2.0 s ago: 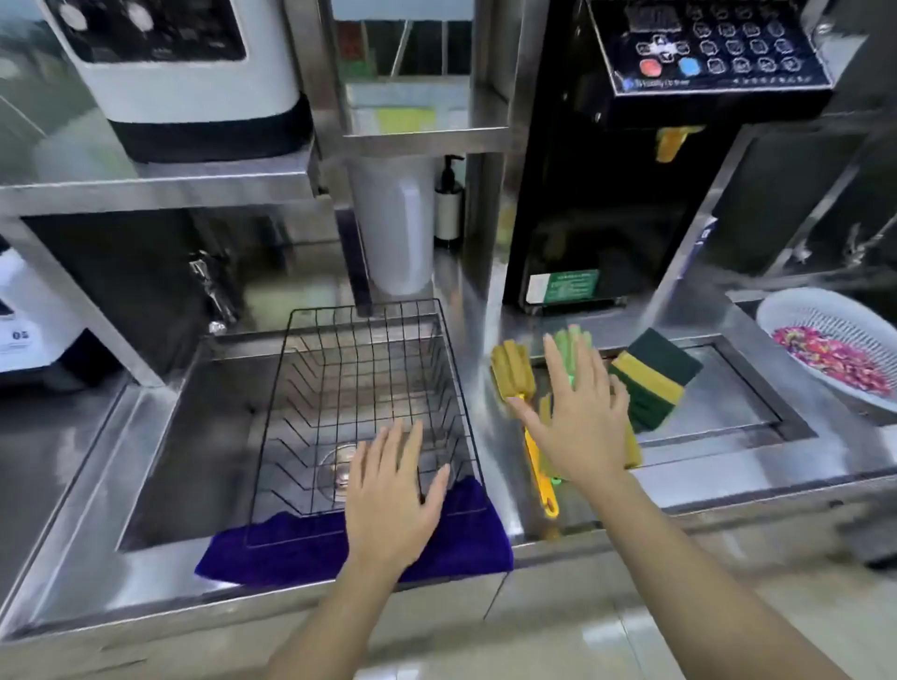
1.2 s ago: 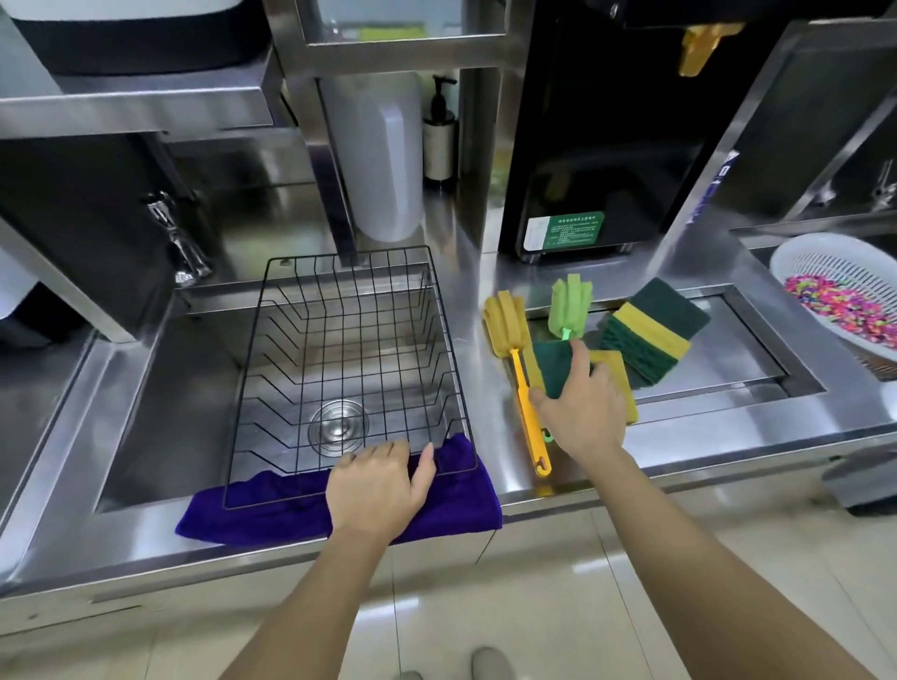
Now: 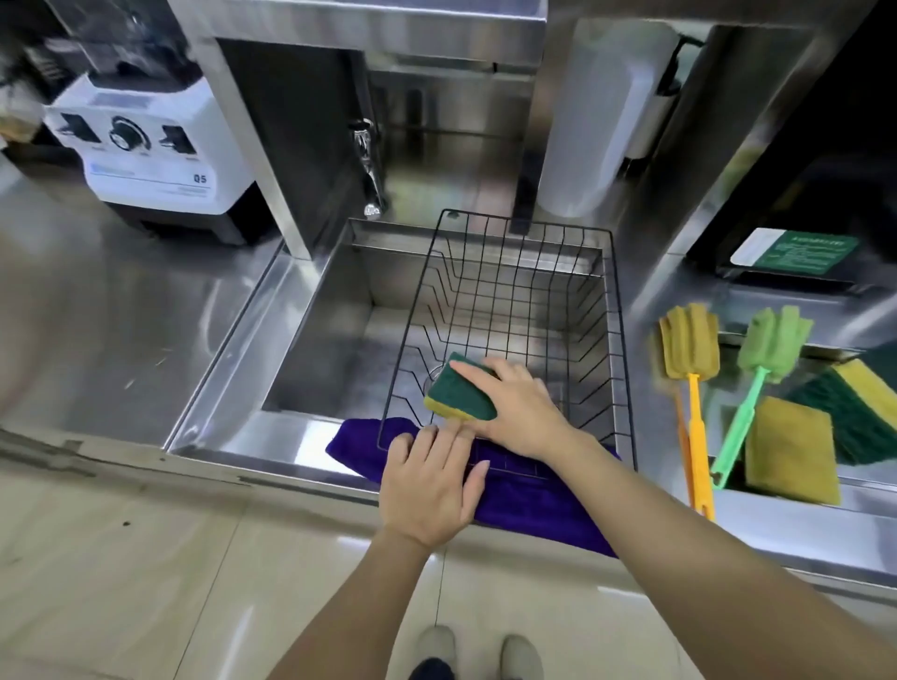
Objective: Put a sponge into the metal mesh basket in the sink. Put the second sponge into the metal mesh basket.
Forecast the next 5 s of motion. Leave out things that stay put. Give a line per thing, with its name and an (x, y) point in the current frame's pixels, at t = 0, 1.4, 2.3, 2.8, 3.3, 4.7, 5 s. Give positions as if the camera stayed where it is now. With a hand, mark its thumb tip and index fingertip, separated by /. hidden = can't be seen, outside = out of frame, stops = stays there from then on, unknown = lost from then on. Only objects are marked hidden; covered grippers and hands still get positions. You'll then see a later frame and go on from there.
green and yellow sponge: (790, 449) (790, 449) (782, 428) (849, 414) (718, 303) (470, 358) (472, 356)
left hand: (480, 447)/(462, 423) (478, 447)/(457, 430) (599, 450)/(560, 465) (596, 451)/(558, 467) (552, 442)/(514, 454) (539, 439)/(513, 455) (539, 439)/(513, 455)
right hand: (459, 417)/(453, 356) (490, 398)/(450, 360) (766, 441)/(817, 426) (819, 418)/(893, 438) (743, 309)/(700, 293) (489, 347)/(487, 336) (492, 334)/(505, 316)

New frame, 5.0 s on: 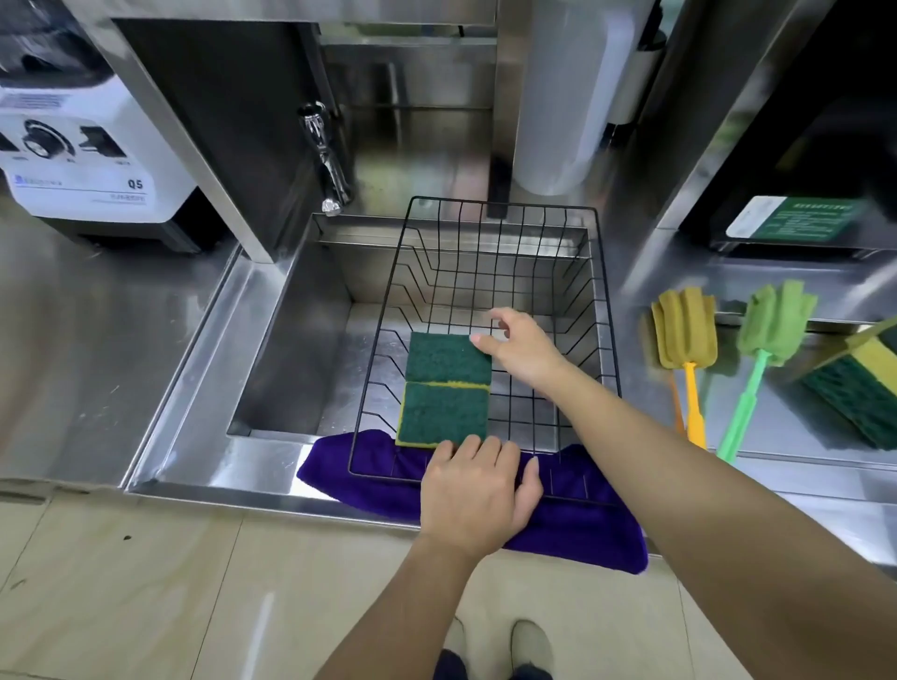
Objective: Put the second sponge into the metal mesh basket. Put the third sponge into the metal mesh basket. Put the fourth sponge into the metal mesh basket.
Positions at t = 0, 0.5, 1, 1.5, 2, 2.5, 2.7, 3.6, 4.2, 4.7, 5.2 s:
green and yellow sponge: (858, 397) (858, 397) (858, 397) (888, 352) (706, 296) (517, 287) (472, 290) (455, 310) stops
left hand: (524, 448)/(498, 466) (558, 456)/(517, 470) (637, 478)/(585, 479) (640, 476)/(585, 478) (596, 490)/(531, 465) (543, 459)/(490, 463) (539, 456)/(487, 466) (536, 456)/(489, 468) (534, 455)/(488, 467) (531, 450)/(485, 467) (650, 485)/(591, 479)
right hand: (470, 334)/(484, 311) (629, 312)/(643, 285) (842, 394)/outside (884, 367)/outside (717, 293)/(771, 253) (526, 273)/(529, 260) (480, 279)/(498, 273) (472, 299)/(476, 300) (469, 298)/(478, 301) (506, 289)/(515, 266) (757, 315)/(813, 270)

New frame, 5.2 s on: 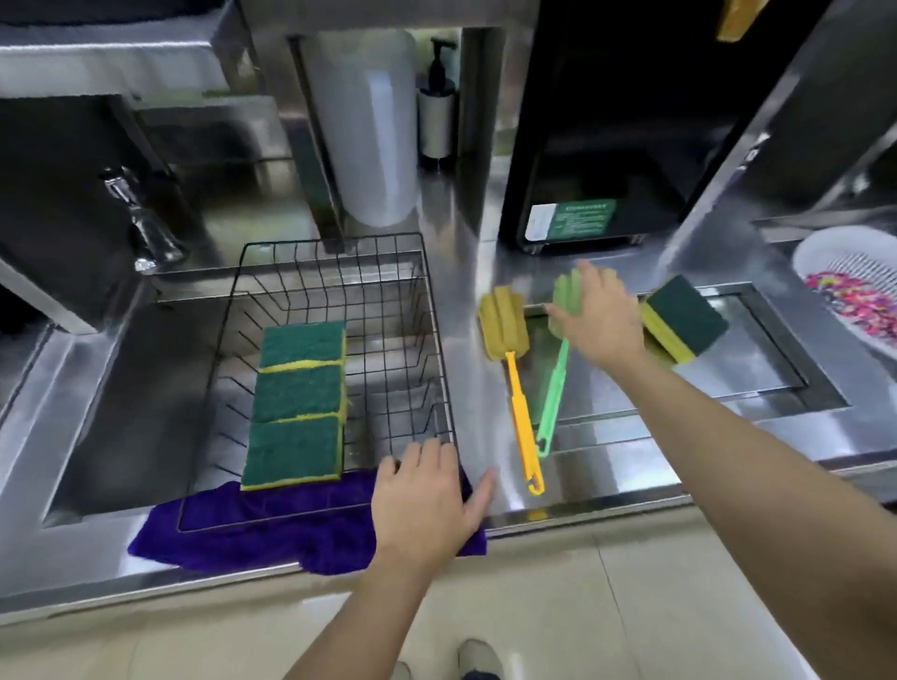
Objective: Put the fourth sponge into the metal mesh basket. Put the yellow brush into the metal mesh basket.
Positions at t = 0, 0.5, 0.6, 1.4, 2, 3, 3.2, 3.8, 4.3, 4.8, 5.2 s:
dark green and yellow sponge: (683, 318) (652, 312) (655, 327) (441, 259) (324, 291) (301, 304) stops
yellow sponge brush: (516, 388) (516, 388) (516, 388) (516, 388) (516, 388) (516, 388) (516, 388) (516, 388) (516, 388) (522, 386) (478, 333)
left hand: (484, 467)/(439, 475) (489, 450)/(436, 473) (487, 450)/(437, 472) (338, 454)/(303, 483) (332, 460)/(307, 492) (326, 460)/(305, 495) (325, 460)/(308, 495) (325, 460)/(307, 493) (414, 459)/(382, 477) (417, 455)/(385, 479) (360, 452)/(327, 481)
right hand: (549, 302)/(582, 258) (648, 343)/(692, 300) (658, 346)/(694, 308) (422, 281)/(460, 240) (316, 325)/(315, 275) (295, 318)/(291, 288) (310, 315)/(299, 289) (342, 314)/(348, 272) (505, 330)/(527, 319) (518, 372)/(527, 346) (470, 316)/(477, 288)

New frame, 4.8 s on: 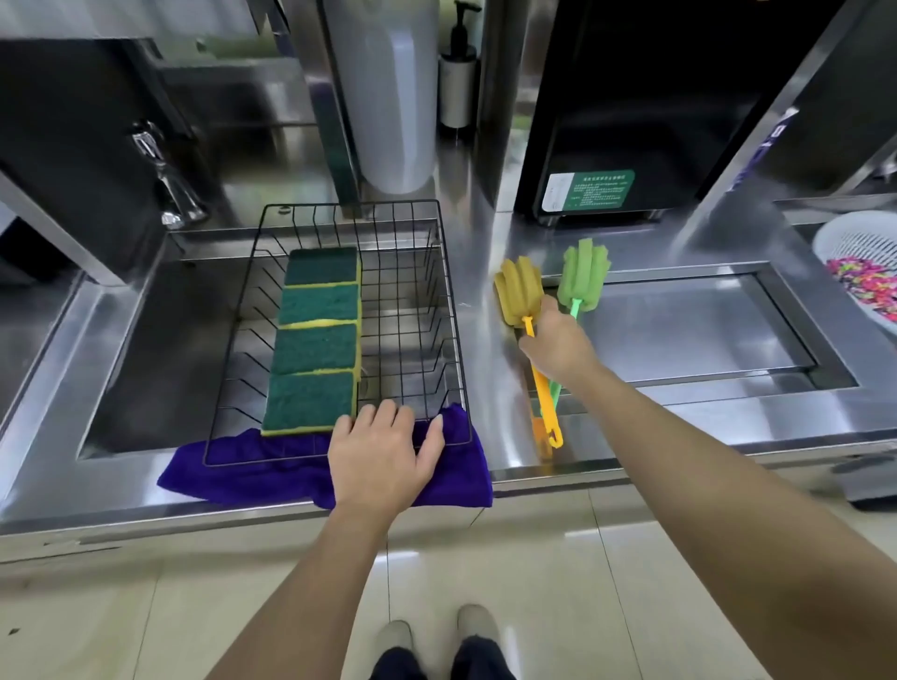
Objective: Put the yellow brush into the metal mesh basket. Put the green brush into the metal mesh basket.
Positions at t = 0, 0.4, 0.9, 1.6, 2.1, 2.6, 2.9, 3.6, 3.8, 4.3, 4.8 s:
yellow sponge brush: (534, 352) (494, 296) (393, 322) (383, 343) (394, 341) stops
green sponge brush: (570, 320) (570, 320) (570, 320) (570, 320) (570, 320) (569, 330) (572, 328) (423, 288) (414, 309) (406, 329) (370, 323)
left hand: (430, 410)/(398, 432) (376, 403)/(344, 431) (368, 404)/(343, 432) (370, 405)/(346, 434) (380, 409)/(347, 437) (443, 413)/(406, 431) (441, 412)/(405, 433) (396, 409)/(360, 434) (391, 410)/(362, 435) stops
right hand: (531, 338)/(541, 314) (487, 279)/(494, 252) (388, 304)/(404, 277) (374, 329)/(384, 313) (474, 271)/(482, 274) (556, 331)/(584, 325) (562, 339)/(580, 333) (414, 286)/(430, 295) (406, 319)/(421, 318) (406, 342)/(411, 332) (366, 337)/(376, 334)

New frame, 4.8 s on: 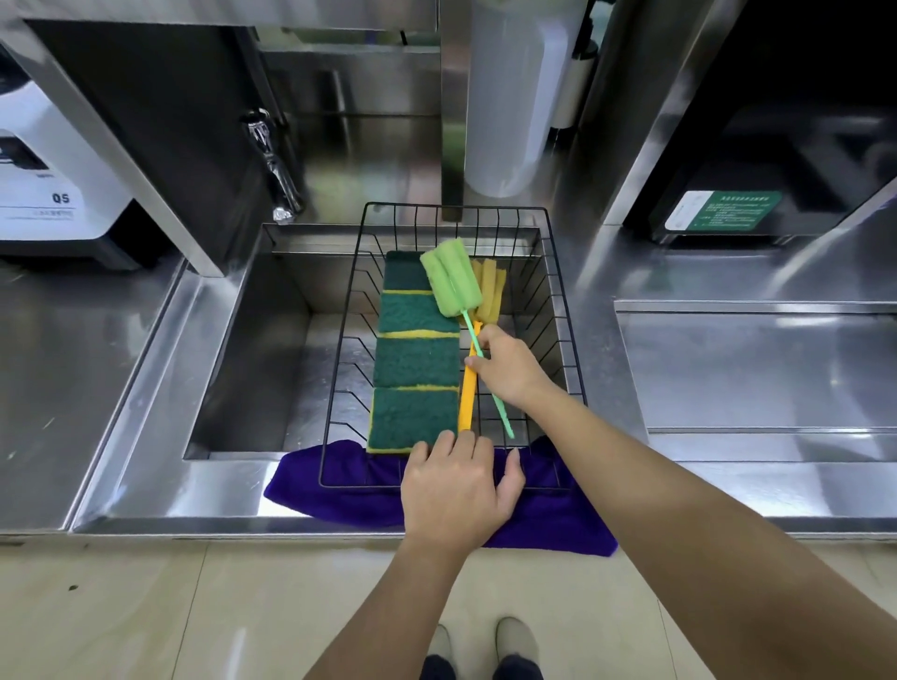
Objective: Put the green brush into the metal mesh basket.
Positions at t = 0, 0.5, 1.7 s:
green sponge brush: (474, 338) (506, 325) (503, 331)
right hand: (468, 353)/(476, 349) (494, 338)/(501, 340) (505, 344)/(512, 335)

